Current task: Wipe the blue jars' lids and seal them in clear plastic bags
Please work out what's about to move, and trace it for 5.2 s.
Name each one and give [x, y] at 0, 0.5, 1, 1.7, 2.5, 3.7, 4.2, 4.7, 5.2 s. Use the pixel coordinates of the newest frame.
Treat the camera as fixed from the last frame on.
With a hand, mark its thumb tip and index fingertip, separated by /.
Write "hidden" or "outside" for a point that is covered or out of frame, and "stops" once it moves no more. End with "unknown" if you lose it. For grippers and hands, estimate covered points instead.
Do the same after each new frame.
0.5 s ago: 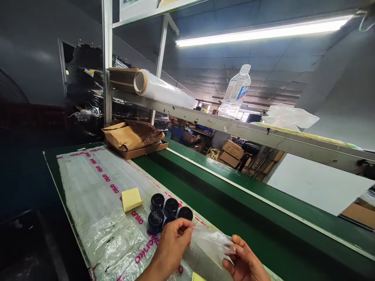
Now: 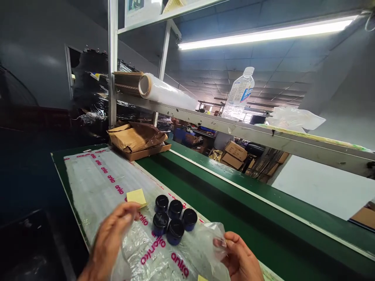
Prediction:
blue jar with black lid: [175, 231] [175, 231] [175, 231] [184, 249] [181, 253] [183, 254] [187, 252] [212, 254] hidden
clear plastic bag: [205, 248] [184, 247] [183, 214] [194, 226] [188, 237] [184, 252] [188, 252] [211, 250] [216, 245]
left hand: [132, 214]/[139, 211] [173, 238]/[171, 242] [167, 217]/[171, 220] [176, 236]/[182, 236] [167, 248]/[173, 249] [166, 256]/[169, 259] [178, 239]/[178, 245] [203, 231]/[203, 243] [177, 210]/[186, 218]
right hand: [225, 237]/[225, 236] [195, 234]/[197, 236] [186, 231]/[182, 228] [195, 237]/[194, 241] [201, 259]/[192, 255] unknown

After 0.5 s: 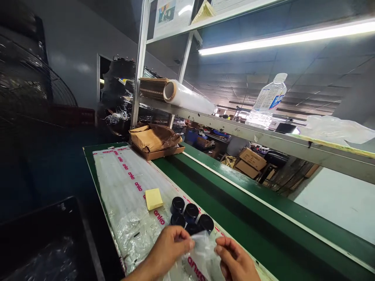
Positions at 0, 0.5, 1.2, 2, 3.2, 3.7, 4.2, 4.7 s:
blue jar with black lid: [192, 230] [192, 230] [203, 254] [200, 257] [200, 258] [207, 258] [234, 264] hidden
clear plastic bag: [202, 251] [200, 218] [210, 232] [205, 242] [200, 257] [206, 258] [230, 261] [236, 256]
left hand: [194, 241]/[190, 244] [185, 218]/[189, 222] [194, 239]/[199, 240] [184, 250]/[191, 252] [183, 257]/[185, 260] [198, 242]/[198, 249] [224, 239]/[224, 252] [199, 213]/[207, 223]
right hand: [216, 240]/[216, 243] [205, 236]/[200, 232] [213, 244]/[211, 247] [219, 267]/[210, 262] unknown

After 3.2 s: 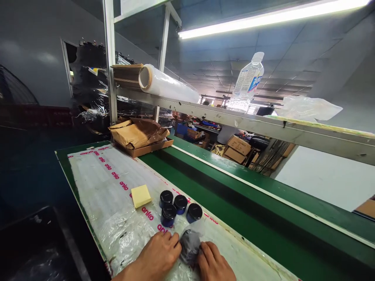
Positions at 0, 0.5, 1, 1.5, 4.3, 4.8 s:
blue jar with black lid: [190, 247] [194, 246] [219, 247] hidden [217, 240] [217, 240]
clear plastic bag: [190, 244] [195, 245] [218, 243] [222, 239] stops
left hand: [173, 249]/[176, 251] [185, 233]/[185, 239] [210, 226]/[210, 237] [182, 205]/[192, 213] [164, 206]/[163, 212] [161, 210]/[161, 216]

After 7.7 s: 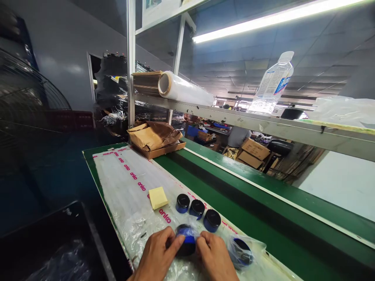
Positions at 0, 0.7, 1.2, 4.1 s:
blue jar with black lid: [186, 240] [194, 243] [199, 242] [232, 256]
clear plastic bag: [187, 234] [189, 241] [195, 238] [225, 248]
left hand: [182, 233]/[174, 250] [179, 227]/[181, 230] [190, 229]/[191, 222] [238, 270]/[225, 240]
right hand: [200, 238]/[200, 254] [202, 232]/[201, 231] [207, 231]/[210, 221] [236, 258]/[229, 248]

